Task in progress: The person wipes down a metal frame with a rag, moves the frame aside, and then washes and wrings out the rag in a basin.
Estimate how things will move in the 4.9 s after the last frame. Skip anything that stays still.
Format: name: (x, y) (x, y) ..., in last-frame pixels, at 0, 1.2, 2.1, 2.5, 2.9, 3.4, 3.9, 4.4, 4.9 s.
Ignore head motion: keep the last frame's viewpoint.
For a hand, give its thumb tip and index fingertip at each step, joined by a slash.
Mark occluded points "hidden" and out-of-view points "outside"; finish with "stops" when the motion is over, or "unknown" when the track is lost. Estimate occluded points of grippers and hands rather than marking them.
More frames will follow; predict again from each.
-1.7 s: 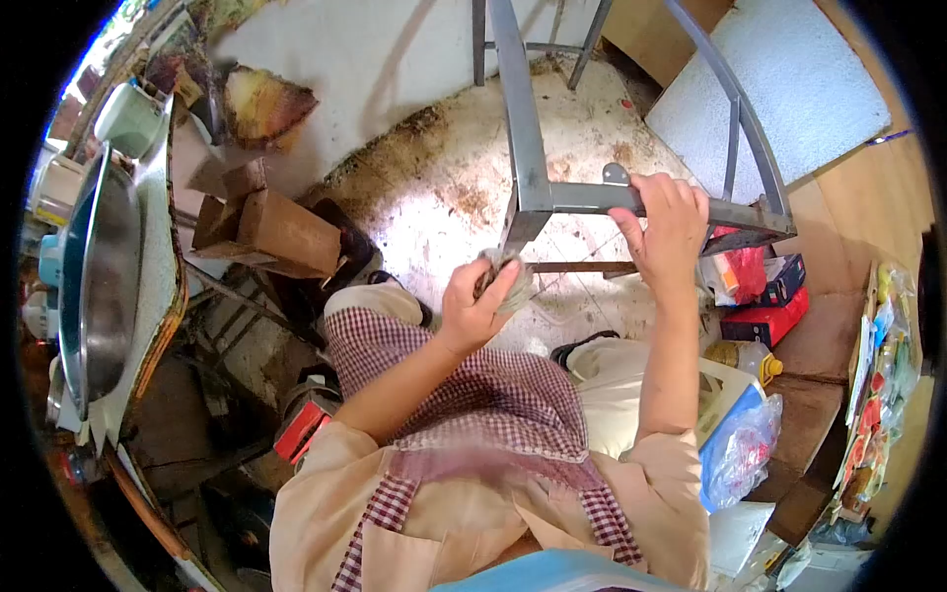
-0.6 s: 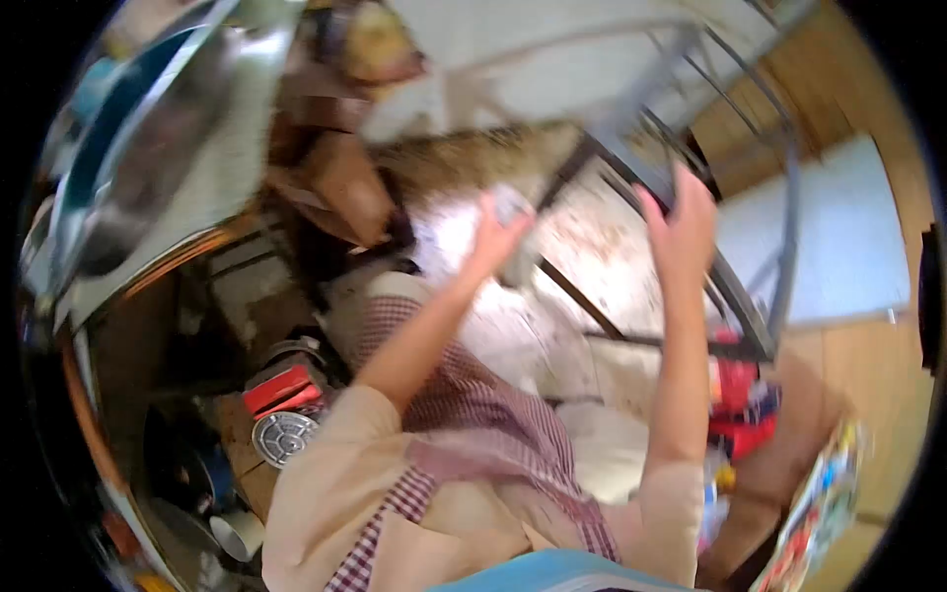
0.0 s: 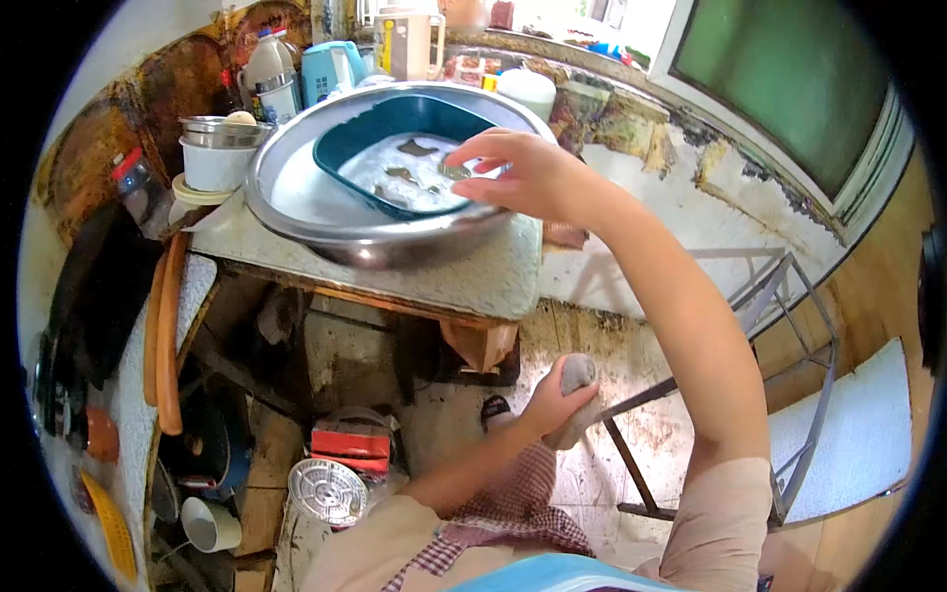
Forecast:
grey metal frame: (758, 318) (758, 318) (731, 406) stops
grey rag: (576, 397) hidden (649, 389) (649, 390) (646, 391) stops
steel wool scrubber: (454, 169) hidden hidden hidden (642, 461) (632, 452) (621, 444) (619, 436) (636, 458)

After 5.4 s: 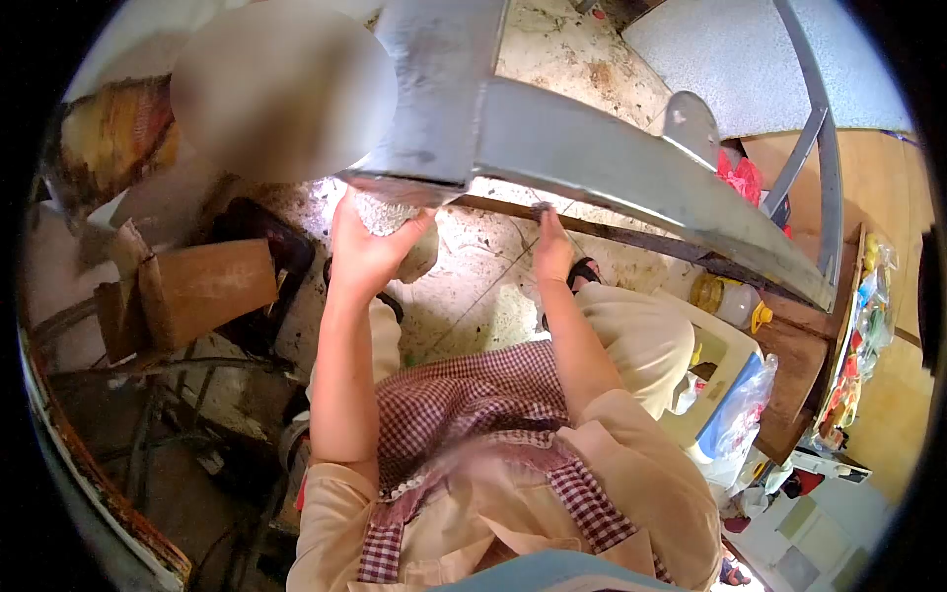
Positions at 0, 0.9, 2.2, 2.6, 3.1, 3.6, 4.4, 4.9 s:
grey metal frame: (658, 181) (647, 184) (643, 183) (627, 184) (671, 166) (608, 122) (543, 145) (703, 139)
grey rag: (397, 228) (398, 229) (407, 238) (407, 238) (402, 208) (414, 220) (425, 224) (431, 209)
steel wool scrubber: (543, 210) (574, 217) (564, 219) (557, 216) (548, 212) hidden hidden hidden
left hand: (427, 210)/(408, 183) (427, 208)/(408, 185) (433, 208)/(417, 192) (430, 207)/(415, 190) (439, 212)/(408, 163) (462, 216)/(399, 181) (468, 230)/(414, 189) (477, 217)/(425, 178)
right hand: (518, 219)/(520, 213) (545, 231)/(549, 222) (539, 231)/(543, 221) (540, 232)/(540, 222) (539, 221)/(541, 208) (477, 201)/(482, 190) (479, 227)/(485, 211) (479, 214)/(474, 199)

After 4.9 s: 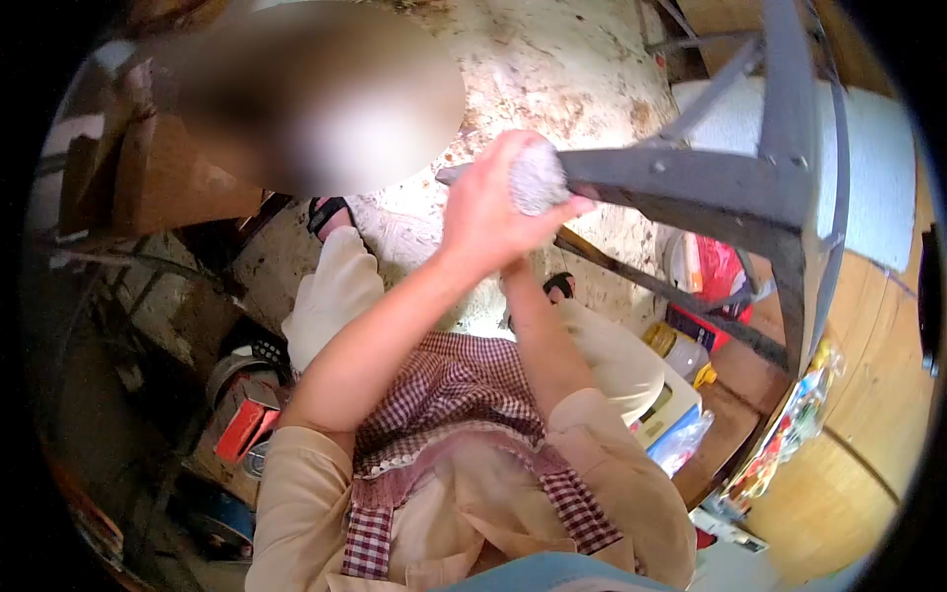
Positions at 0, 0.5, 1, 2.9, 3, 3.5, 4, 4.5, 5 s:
grey metal frame: (792, 237) (715, 234) (679, 218) (669, 228) (668, 224) (664, 226) (736, 243) (755, 240) (761, 260)
grey rag: (536, 181) (519, 197) (515, 205) (526, 214) (522, 212) (518, 214) (535, 177) stops
steel wool scrubber: hidden (514, 190) (590, 243) hidden (513, 194) (531, 203) (549, 212) (596, 248) (579, 237)
left hand: (587, 209)/(536, 148) (553, 198)/(533, 150) (545, 190)/(528, 158) (555, 190)/(536, 162) (553, 190)/(534, 162) (547, 190)/(529, 160) (577, 203)/(547, 145) (576, 206)/(541, 143) (568, 200)/(540, 144)
right hand: (521, 199)/(518, 183) (518, 219)/(523, 199) (575, 251)/(587, 237) (526, 217)/(527, 214) (512, 205)/(515, 202) (540, 221)/(538, 217) (540, 216)/(541, 205) (586, 240)/(590, 234) (571, 234)/(569, 224)

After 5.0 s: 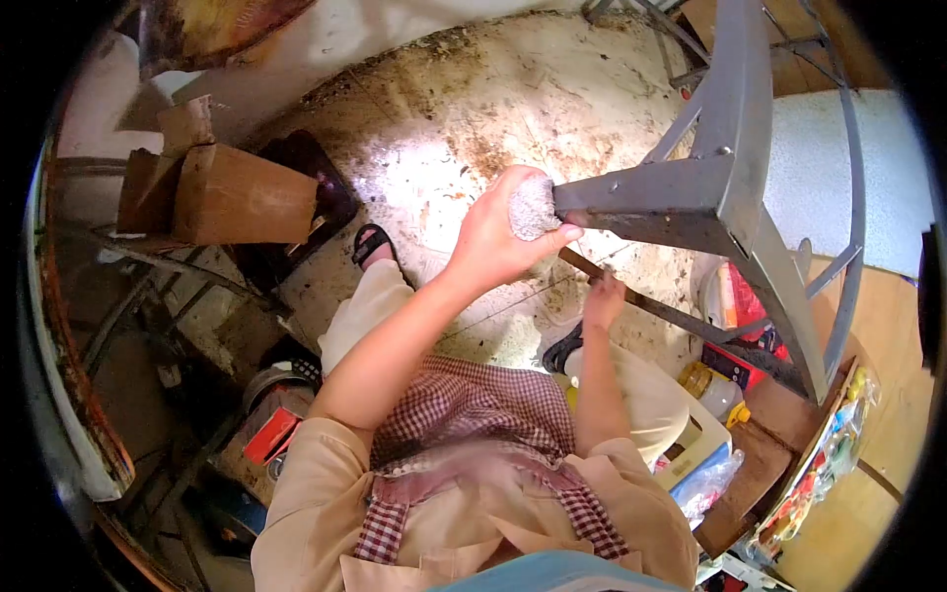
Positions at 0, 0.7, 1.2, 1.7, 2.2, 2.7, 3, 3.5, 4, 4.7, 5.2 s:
grey metal frame: (772, 281) (731, 214) (731, 214) (725, 243) (694, 225) (703, 240) (719, 254) (724, 257) (743, 255) (759, 237) (759, 237)
grey rag: (533, 210) (498, 355) (525, 328) (538, 233) (577, 260) (602, 283) (593, 269) (616, 302) (518, 272) (516, 326) (515, 306)
steel wool scrubber: (605, 274) (535, 264) (467, 257) (513, 170) (536, 201) (538, 200) (551, 201) (542, 203) (503, 185) (538, 340) (556, 267)
left hand: (565, 230)/(540, 181) (516, 303)/(518, 321) (511, 274)/(476, 257) (538, 223)/(525, 193) (540, 216)/(536, 208) (537, 217)/(535, 206) (548, 227)/(542, 211) (542, 219)/(540, 205) (538, 235)/(519, 204) (538, 315)/(540, 321) (521, 316)/(500, 277)
right hand: (597, 271)/(596, 261) (504, 323)/(504, 310) (538, 321)/(549, 304) (533, 246)/(534, 219) (577, 258)/(587, 252) (588, 282)/(602, 267) (587, 275)/(599, 257) (604, 305)/(630, 294) (518, 273)/(529, 254) (546, 311)/(543, 296) (553, 268)/(563, 248)

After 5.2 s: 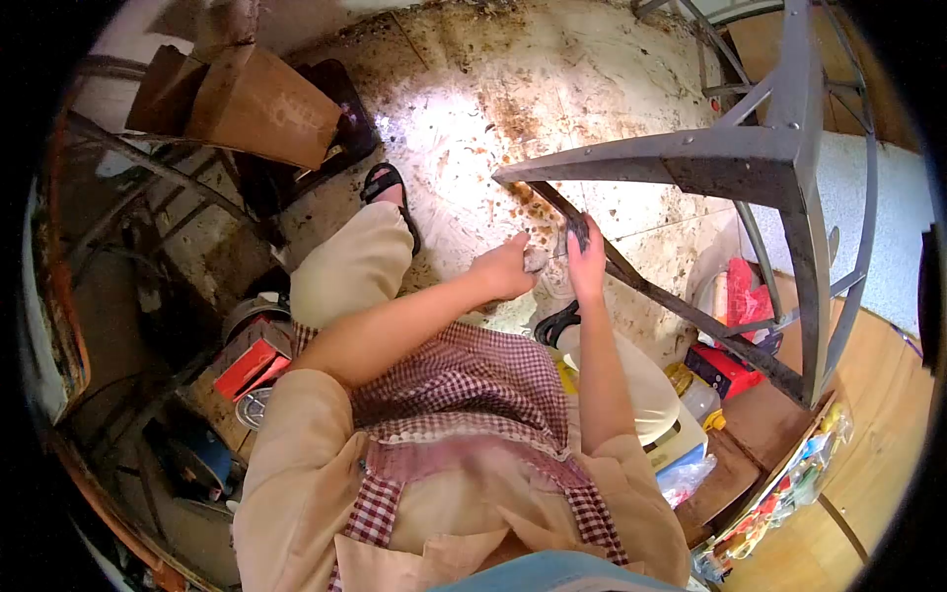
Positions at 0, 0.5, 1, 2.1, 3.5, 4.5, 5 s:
grey metal frame: (799, 222) (794, 255) (790, 265) (751, 243) (770, 250) (753, 231) (753, 225)
grey rag: (533, 262) hidden hidden (557, 206) hidden (558, 215) (548, 220)
steel wool scrubber: (576, 232) (562, 194) (621, 243) (625, 258) (675, 297) (741, 334) (778, 359)
left hand: (538, 272)/(520, 231) (590, 201)/(569, 144) (581, 189)/(576, 161) (584, 189)/(546, 186) (581, 186)/(568, 163) (582, 191)/(583, 157) (581, 191)/(577, 160)
right hand: (573, 233)/(585, 216) (544, 189)/(554, 180) (611, 250)/(618, 236) (624, 263)/(622, 262) (665, 311)/(673, 304) (743, 361)/(759, 350) (745, 368)/(759, 354)

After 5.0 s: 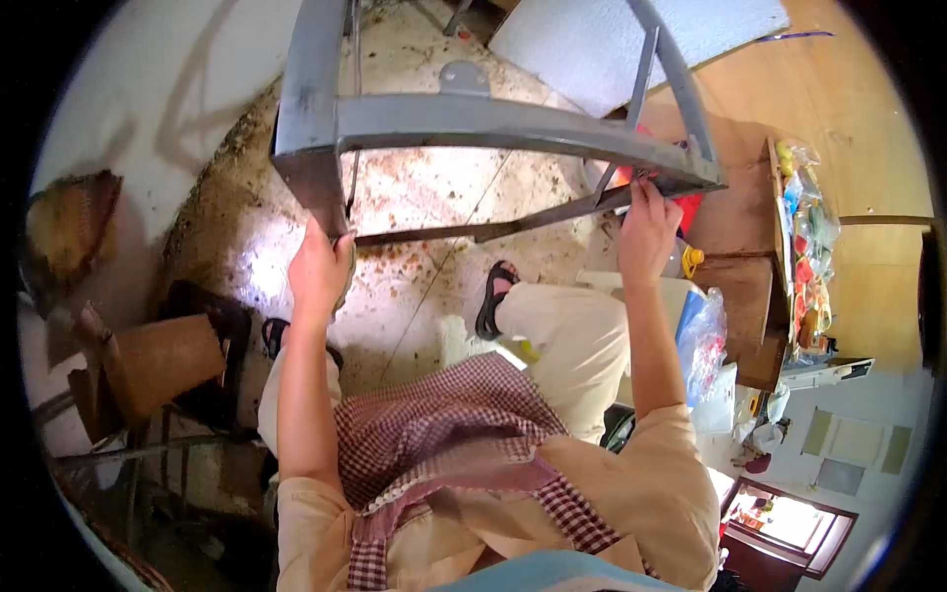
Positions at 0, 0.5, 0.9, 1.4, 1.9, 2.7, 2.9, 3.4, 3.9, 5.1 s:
grey metal frame: (473, 121) (470, 152) (468, 162) (523, 156) (540, 151) (553, 150) (545, 152) (517, 107) (517, 107) (528, 169)
grey rag: (346, 281) (353, 268) (354, 269) hidden hidden hidden hidden (358, 327) (402, 356) hidden
steel wool scrubber: (645, 179) (510, 225) (494, 225) (513, 217) (487, 216) (459, 243) (451, 251) (429, 274) (393, 328) hidden
left hand: (348, 240)/(326, 224) (353, 237)/(333, 238) (356, 234)/(328, 266) (359, 234)/(336, 255) (353, 241)/(337, 236) (354, 242)/(331, 222) (352, 241)/(333, 222) (376, 290)/(356, 277) (372, 319)/(398, 315) (356, 234)/(350, 222)
right hand: (623, 217)/(623, 194) (497, 233)/(503, 225) (485, 225)/(488, 216) (494, 224)/(496, 223) (467, 229)/(465, 219) (399, 227)/(399, 227) (368, 242)/(367, 241) (439, 267)/(429, 258) (407, 352)/(405, 313) (376, 248)/(374, 230)

